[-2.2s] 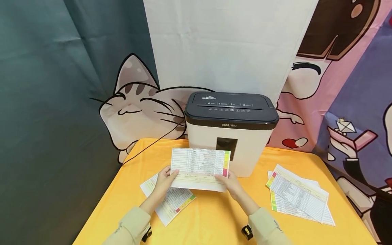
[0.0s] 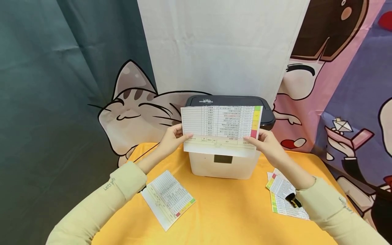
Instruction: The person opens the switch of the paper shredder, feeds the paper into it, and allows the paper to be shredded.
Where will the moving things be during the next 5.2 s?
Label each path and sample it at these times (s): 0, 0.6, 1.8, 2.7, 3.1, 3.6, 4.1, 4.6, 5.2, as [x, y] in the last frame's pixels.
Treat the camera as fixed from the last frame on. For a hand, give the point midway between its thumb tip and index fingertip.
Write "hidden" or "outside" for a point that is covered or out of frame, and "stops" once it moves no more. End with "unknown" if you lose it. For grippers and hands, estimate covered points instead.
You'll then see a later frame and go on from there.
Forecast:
printed paper sheet with colored edge: [221, 131] [227, 116] [230, 91] [229, 92] [231, 95] [228, 95] [227, 98] [228, 101] [228, 105]
left hand: [192, 131] [197, 117] [200, 94] [201, 93] [203, 95] [199, 94] [201, 92] [203, 96] [202, 99]
right hand: [243, 134] [250, 120] [257, 97] [257, 97] [259, 102] [259, 95] [259, 97] [259, 95] [256, 101]

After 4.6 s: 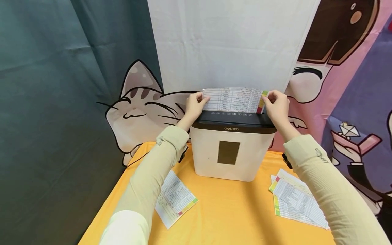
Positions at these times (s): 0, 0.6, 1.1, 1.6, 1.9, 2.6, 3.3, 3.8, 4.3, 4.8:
left hand: [208, 97] [208, 100] [207, 104] [190, 107] [181, 115] [176, 134] [167, 158] [160, 170] [154, 178] [150, 185]
right hand: [265, 97] [261, 103] [260, 107] [259, 109] [259, 109] [258, 115] [242, 142] [230, 160] [213, 183] [205, 196]

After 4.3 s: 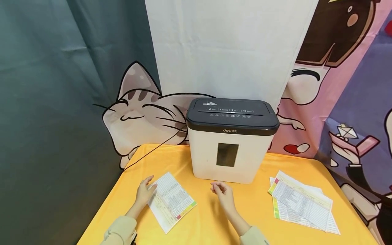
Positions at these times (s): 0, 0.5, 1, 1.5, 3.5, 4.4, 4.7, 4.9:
printed paper sheet with colored edge: [168, 201] [168, 201] [169, 200] [169, 202] [192, 201] [203, 198] [206, 195] [207, 192]
left hand: [153, 181] [148, 188] [150, 190] [149, 191] [169, 198] [181, 195] [183, 192] [183, 189]
right hand: [212, 185] [204, 199] [199, 202] [197, 204] [207, 200] [217, 193] [222, 191] [225, 189]

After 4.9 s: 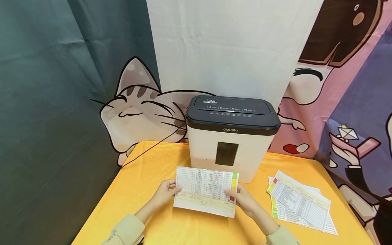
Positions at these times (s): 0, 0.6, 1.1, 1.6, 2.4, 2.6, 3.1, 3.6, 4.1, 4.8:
printed paper sheet with colored edge: [206, 192] [206, 177] [209, 170] [215, 159] [223, 138] [226, 132] [231, 112] [232, 98] [236, 93] [234, 98]
left hand: [182, 188] [179, 176] [180, 170] [184, 161] [189, 142] [192, 137] [194, 117] [196, 101] [205, 93] [204, 98]
right hand: [224, 188] [232, 175] [240, 171] [249, 161] [260, 142] [264, 134] [270, 115] [269, 101] [271, 97] [266, 102]

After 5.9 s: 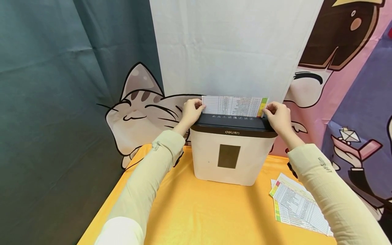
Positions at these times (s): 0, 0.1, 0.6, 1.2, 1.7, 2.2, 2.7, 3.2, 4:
right hand: [265, 110] [265, 111] [263, 112] [262, 113] [265, 112] [274, 114] [294, 125] [307, 143] [329, 175]

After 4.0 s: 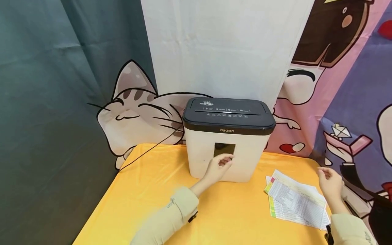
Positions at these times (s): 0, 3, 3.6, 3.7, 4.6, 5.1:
printed paper sheet with colored edge: [296, 198] [302, 197] [305, 199] [304, 199] [292, 191] [280, 185]
left hand: [234, 160] [263, 195] [263, 195] [263, 195] [262, 193] [264, 189]
right hand: [322, 171] [335, 208] [340, 209] [340, 208] [324, 194] [307, 185]

